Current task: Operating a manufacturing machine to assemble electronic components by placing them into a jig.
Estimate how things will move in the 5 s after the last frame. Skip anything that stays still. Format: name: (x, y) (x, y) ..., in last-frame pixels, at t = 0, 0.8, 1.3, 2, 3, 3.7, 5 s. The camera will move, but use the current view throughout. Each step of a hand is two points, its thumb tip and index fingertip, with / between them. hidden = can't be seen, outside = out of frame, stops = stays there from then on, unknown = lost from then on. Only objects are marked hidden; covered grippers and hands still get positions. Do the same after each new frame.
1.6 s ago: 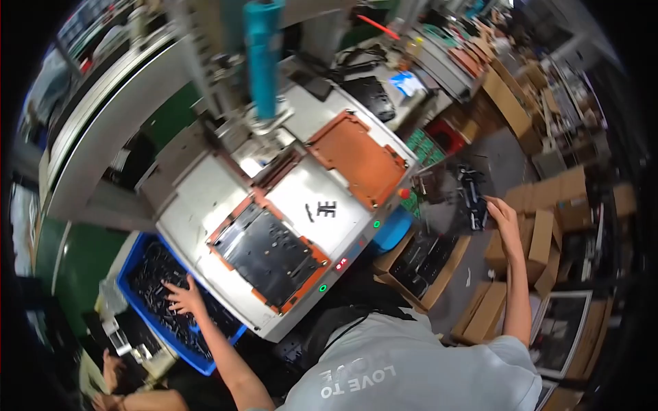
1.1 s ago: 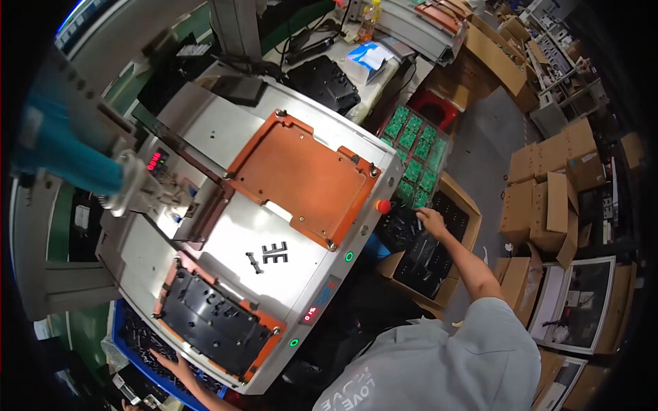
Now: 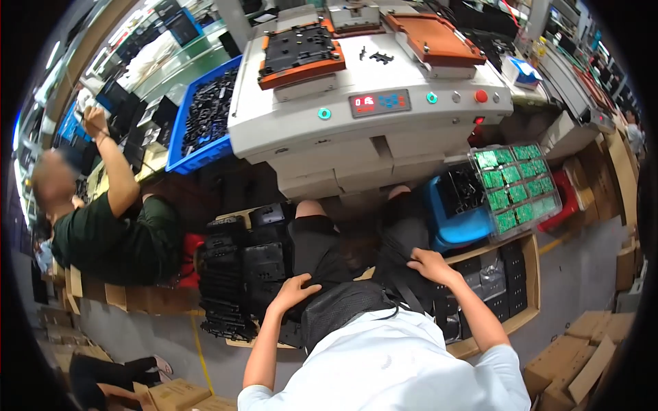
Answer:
black ribbed plastic housing: hidden hidden (270, 299) (278, 304) (415, 237) (347, 228) (356, 221)
small black cover plate: hidden hidden hidden hidden (498, 241) (465, 269) (464, 211)
left hand: (319, 284)/(309, 281) (295, 261)/(304, 270) (264, 303)/(254, 311) (277, 296)/(269, 314) (380, 238)/(377, 209) (340, 225)/(328, 211) (347, 221)/(338, 207)
right hand: (407, 262)/(414, 257) (425, 197)/(426, 197) (416, 187)/(417, 184) (414, 187)/(417, 183) (436, 234)/(442, 209) (462, 273)/(468, 278) (469, 224)/(465, 216)

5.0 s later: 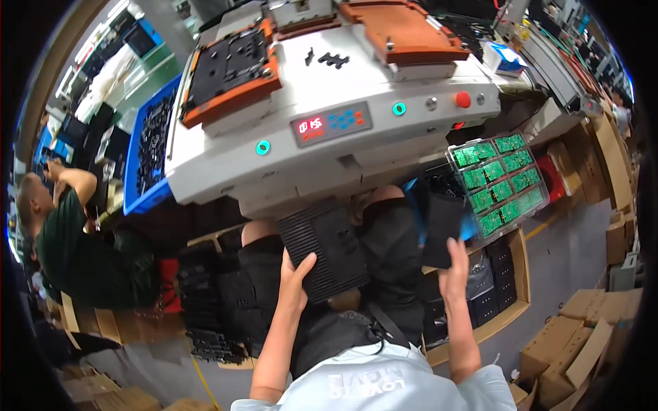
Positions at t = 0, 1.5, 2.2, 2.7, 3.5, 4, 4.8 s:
black ribbed plastic housing: (323, 253) (317, 253) (324, 242) (327, 246) (335, 261) (330, 264) (455, 7)
small black cover plate: (443, 230) (448, 200) (363, 277) (364, 280) (340, 253) (343, 262) hidden
left hand: (313, 256)/(302, 238) (306, 256)/(297, 240) (327, 264)/(314, 248) (323, 268)/(306, 245) (320, 257)/(321, 245) (316, 259)/(317, 245) (279, 241)/(279, 232)
right hand: (450, 244)/(445, 231) (450, 184)/(452, 183) (364, 240)/(370, 235) (361, 248)/(370, 242) (369, 263)/(357, 267) (377, 274)/(344, 266) (495, 14)/(489, 27)

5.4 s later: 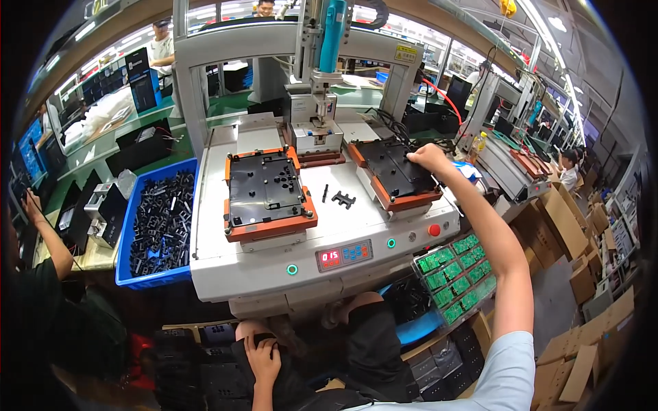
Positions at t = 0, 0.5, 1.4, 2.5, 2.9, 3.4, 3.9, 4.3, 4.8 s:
right hand: (410, 157)/(419, 163) (403, 135)/(415, 142) (437, 180)/(440, 182) (398, 142)/(402, 140) (399, 144)/(402, 140) (378, 161)/(378, 156) (329, 248)/(333, 224) (388, 259)/(395, 240) (321, 205)/(329, 198)

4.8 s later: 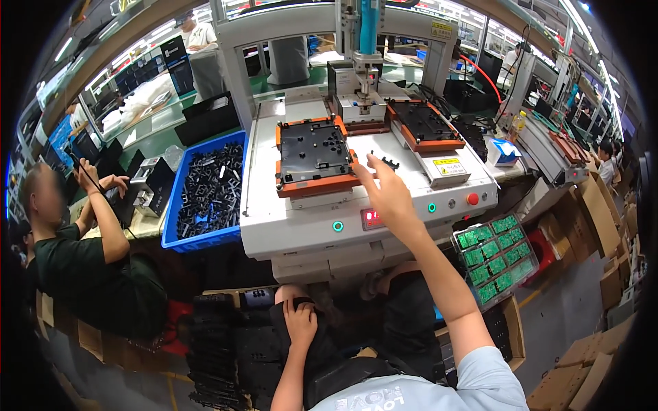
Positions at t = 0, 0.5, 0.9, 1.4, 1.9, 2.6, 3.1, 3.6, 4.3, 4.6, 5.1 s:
black plastic housing panel: (314, 150) (314, 150) (314, 150) (312, 151) (382, 109) (465, 137) hidden hidden hidden hidden hidden
black ribbed plastic housing: hidden hidden hidden hidden hidden hidden hidden (268, 377) (262, 380) (267, 379) (290, 341)
left hand: (311, 310)/(311, 305) (311, 311)/(310, 305) (312, 311)/(311, 305) (310, 310)/(310, 306) (303, 312)/(303, 307) (308, 314)/(307, 309) (256, 333)/(248, 328) (251, 365)/(240, 368) (254, 385)/(254, 386) (251, 387)/(253, 385) (273, 343)/(269, 329)
right hand: (363, 168)/(371, 163) (353, 160)/(358, 157) (332, 110)/(345, 117) (325, 144)/(345, 149) (401, 115)/(404, 104) (477, 139)/(480, 140) (495, 253)/(493, 247) (378, 302)/(373, 298) (377, 298)/(372, 293) (402, 236)/(397, 227) (370, 160)/(370, 153)

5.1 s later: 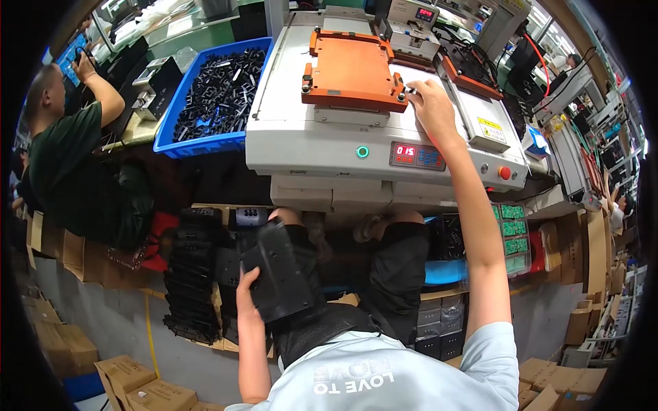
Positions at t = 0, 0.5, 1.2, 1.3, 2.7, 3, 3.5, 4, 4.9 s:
black ribbed plastic housing: (276, 271) (324, 251) (330, 262) (331, 262) (358, 259) (311, 269) (327, 278) (326, 266) (334, 271)
thin black plastic strip: (409, 91) (453, 98) hidden hidden hidden hidden hidden hidden hidden
black pronged button piece: (430, 104) (430, 104) (417, 102) (418, 102) (447, 237) hidden hidden hidden (342, 265)
left hand: (257, 271)/(256, 254) (300, 247)/(302, 229) (309, 256)/(308, 240) (308, 257)/(307, 240) (340, 258)/(338, 246) (323, 256)/(349, 245) (349, 258)/(346, 236) (322, 273)/(319, 258) (317, 266)/(324, 259)
right hand: (411, 94)/(412, 87) (461, 128)/(461, 121) (409, 101)/(421, 95) (408, 101)/(421, 95) (443, 238)/(438, 229) (399, 246)/(386, 241) (357, 257)/(349, 245) (355, 254)/(355, 241) (406, 272)/(399, 263)

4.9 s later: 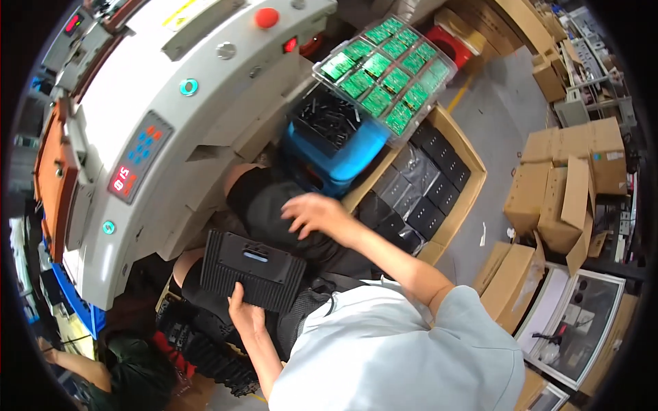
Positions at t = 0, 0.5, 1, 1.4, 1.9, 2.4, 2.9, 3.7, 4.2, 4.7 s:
black ribbed plastic housing: (253, 270) (257, 272) (262, 258) (254, 269) (257, 269) (267, 275) (271, 272) (233, 254) (45, 148) (187, 360)
small black cover plate: (372, 211) (371, 211) (377, 178) (269, 240) (288, 272) (269, 281) (282, 265) hidden hidden hidden
black pronged button piece: (255, 256) (260, 256) (274, 240) (274, 245) (275, 251) hidden hidden hidden hidden hidden
left hand: (234, 285)/(236, 270) (238, 290)/(243, 275) (250, 274)/(243, 261) (245, 277)/(237, 263) (244, 273)/(240, 258) (248, 274)/(243, 258) (269, 272)/(251, 259) (237, 299)/(231, 291) (191, 300)/(170, 286) (193, 365)/(173, 341)
right hand: (307, 211)/(295, 205) (358, 220)/(379, 204) (382, 192)/(385, 175) (288, 235)/(280, 212) (271, 235)/(270, 218) (243, 267)/(230, 248) (266, 262)/(268, 221) (239, 199)/(234, 203) (41, 107)/(52, 111) (213, 335)/(176, 341)

